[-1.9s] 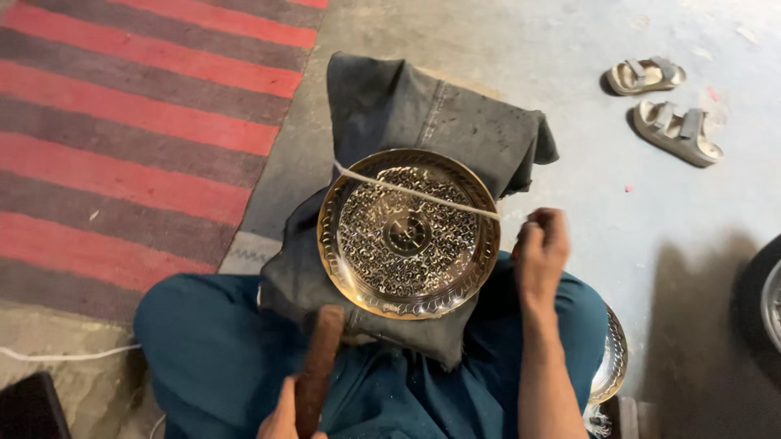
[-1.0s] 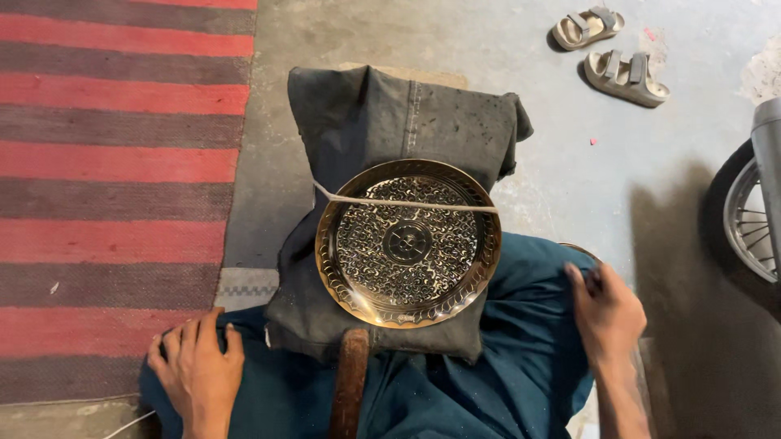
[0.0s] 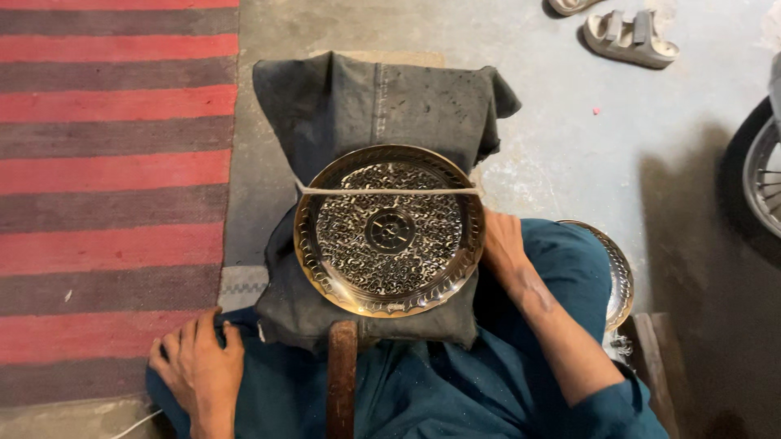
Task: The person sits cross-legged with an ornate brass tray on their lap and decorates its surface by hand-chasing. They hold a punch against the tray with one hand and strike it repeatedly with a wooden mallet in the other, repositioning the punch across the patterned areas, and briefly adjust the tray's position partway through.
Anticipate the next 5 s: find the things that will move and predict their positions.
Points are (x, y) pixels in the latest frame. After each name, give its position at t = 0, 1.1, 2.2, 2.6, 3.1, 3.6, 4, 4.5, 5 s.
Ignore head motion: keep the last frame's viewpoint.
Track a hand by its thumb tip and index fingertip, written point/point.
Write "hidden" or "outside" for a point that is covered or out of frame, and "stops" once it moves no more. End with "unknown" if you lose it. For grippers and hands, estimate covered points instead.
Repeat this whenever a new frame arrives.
wooden mallet: (342, 383) (342, 383) (342, 383) (342, 383) (342, 383) (340, 395) (249, 392) (246, 353) (246, 305)
small metal punch with red band: hidden hidden hidden hidden hidden (430, 276) (368, 262) (361, 257) (363, 258)
white cord: (389, 191) (389, 191) (401, 180) (400, 198) (382, 187) stops
left hand: (226, 322)/(211, 310) (199, 327)/(198, 317) (297, 192)/(291, 174) (290, 166)/(302, 177) (260, 216)/(259, 207) (356, 424)/(328, 394) (292, 407)/(261, 383) (273, 377)/(240, 338) (249, 333)/(248, 254)
right hand: (473, 221)/(477, 223) (489, 350)/(496, 339) (496, 190)/(492, 184) (501, 191)/(487, 188) (500, 183)/(509, 187) (446, 259)/(433, 237) (373, 271)/(365, 254) (364, 270)/(356, 251) (365, 269)/(359, 250)

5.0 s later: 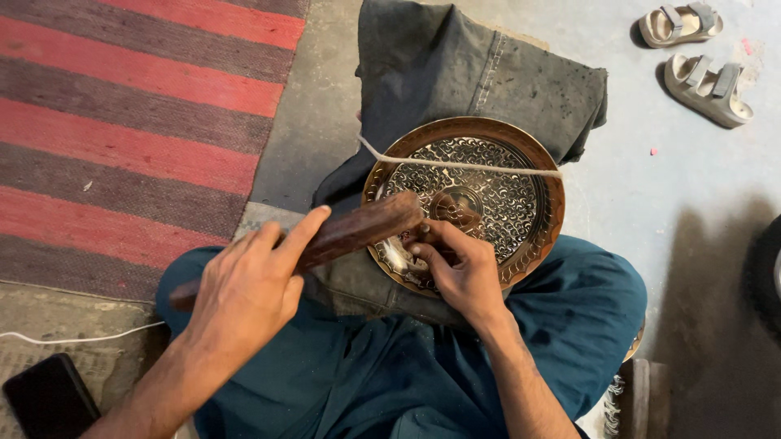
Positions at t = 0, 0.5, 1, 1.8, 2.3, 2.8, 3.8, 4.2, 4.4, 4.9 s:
wooden mallet: (311, 248) (328, 236) (307, 234) (322, 219) (327, 259) (334, 250) (337, 244) (334, 253) (330, 254) (322, 247)
small metal punch with red band: (417, 234) (422, 236) (420, 241) (421, 239) (422, 240) (419, 246) (417, 246) stops
left hand: (297, 276)/(319, 199) (301, 263)/(331, 198) (299, 244)/(330, 192) (314, 258)/(314, 182) (310, 298)/(306, 230) (306, 276)/(330, 208) (310, 269)/(325, 207) (312, 276)/(331, 214) (308, 275)/(328, 216) (310, 274)/(322, 217)
right hand: (417, 246)/(417, 225) (419, 249)/(417, 230) (422, 251)/(416, 231) (421, 251)/(417, 234) (422, 254)/(419, 236) (418, 254)/(419, 232) (418, 261)/(413, 242) stops

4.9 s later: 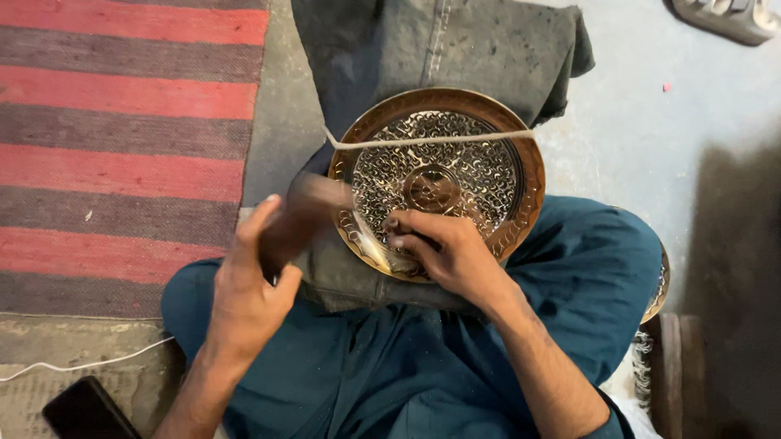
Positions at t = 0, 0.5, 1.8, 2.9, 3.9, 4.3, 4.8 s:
wooden mallet: (283, 238) (275, 239) (311, 269) (304, 249) (309, 263) (308, 254) (306, 224)
small metal punch with red band: (393, 227) (396, 223) (400, 230) (400, 229) (414, 225) stops
left hand: (292, 265)/(290, 206) (288, 272)/(267, 217) (312, 307)/(290, 246) (295, 284)/(293, 223) (296, 285)/(289, 227) (302, 298)/(282, 242) (304, 274)/(296, 197)
right hand: (400, 241)/(389, 215) (403, 241)/(396, 216) (406, 244)/(397, 223) (408, 241)/(397, 219) (408, 245)/(396, 222) (420, 239)/(417, 218) (419, 238)/(417, 215)

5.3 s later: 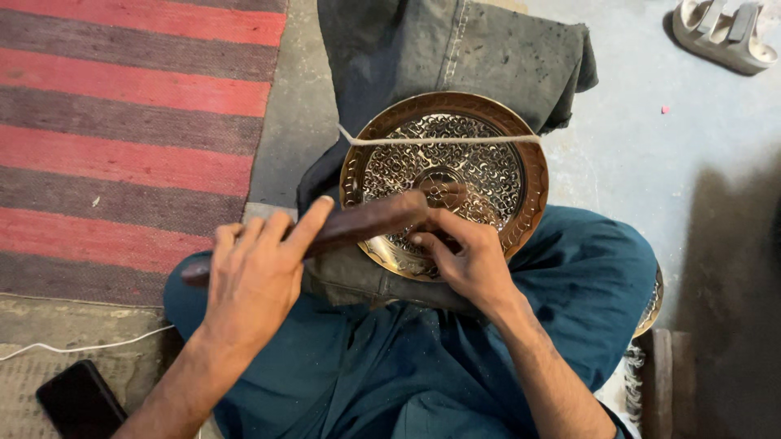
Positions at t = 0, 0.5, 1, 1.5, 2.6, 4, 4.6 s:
wooden mallet: (315, 237) (310, 235) (321, 232) (326, 238) (326, 247) (304, 236) (307, 239)
left hand: (303, 258)/(317, 188) (301, 259)/(316, 191) (310, 262)/(319, 198) (315, 265)/(313, 197) (312, 274)/(314, 212) (310, 271)/(284, 218) (317, 276)/(307, 214)

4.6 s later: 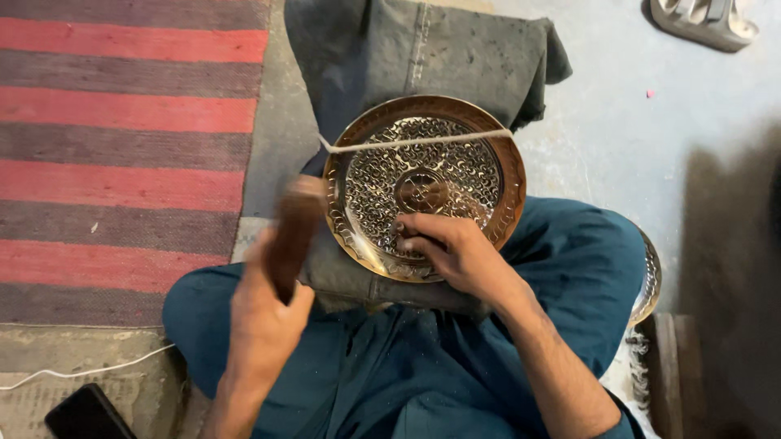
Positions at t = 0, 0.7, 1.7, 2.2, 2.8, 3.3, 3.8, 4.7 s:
wooden mallet: (290, 248) (309, 248) (321, 258) (307, 245) (228, 276) (209, 317) (226, 318) (239, 312)
small metal punch with red band: (400, 230) (410, 227) (408, 228) (408, 228) (518, 202) hidden hidden (564, 173)
left hand: (304, 284)/(287, 223) (308, 286)/(288, 222) (308, 286)/(311, 222) (309, 286)/(308, 222) (257, 317)/(218, 272) (236, 339)/(198, 321) (247, 338)/(207, 316) (249, 338)/(215, 309)
right hand: (410, 243)/(399, 220) (415, 243)/(407, 220) (417, 245)/(406, 219) (416, 245)/(405, 220) (532, 197)/(529, 185) (486, 215)/(497, 215) (474, 229)/(477, 218) (571, 164)/(578, 152)

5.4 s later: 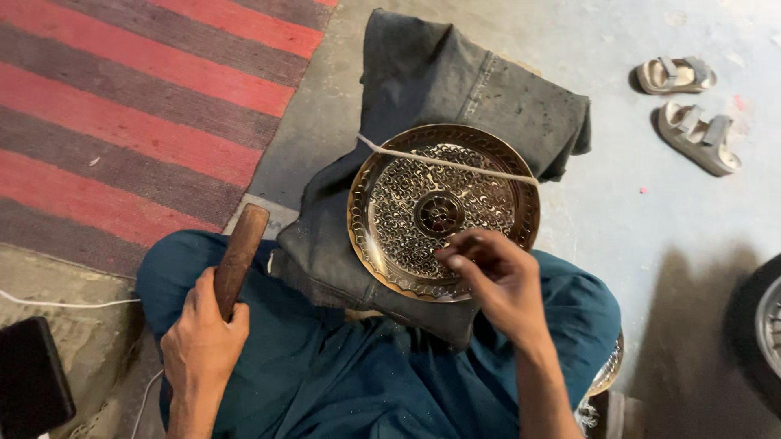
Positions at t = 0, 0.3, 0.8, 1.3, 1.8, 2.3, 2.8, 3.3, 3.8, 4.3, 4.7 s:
wooden mallet: (233, 271) (218, 277) (248, 307) (304, 261) (316, 218) (291, 239) (312, 229) (300, 238) (319, 223) (306, 235) (295, 208)
small metal punch with red band: (451, 251) (437, 232) (418, 221) (413, 224) (411, 224) (409, 227) (409, 225) (408, 224) (407, 224) (415, 225) (421, 225)
left hand: (237, 301)/(211, 269) (238, 306)/(211, 277) (276, 330)/(249, 300) (294, 302)/(283, 236) (305, 263)/(310, 181) (286, 248)/(317, 190) (298, 255)/(321, 190) (302, 254)/(321, 192) (302, 251)/(319, 190) (305, 248)/(314, 188) (296, 248)/(283, 183)
right hand: (455, 261)/(453, 240) (439, 243)/(433, 227) (414, 236)/(413, 219) (406, 237)/(405, 220) (406, 239)/(407, 216) (406, 240)/(405, 214) (406, 239)/(404, 219) (406, 241)/(406, 225) (406, 239)/(404, 221) (405, 241)/(402, 223) (421, 230)/(419, 216)

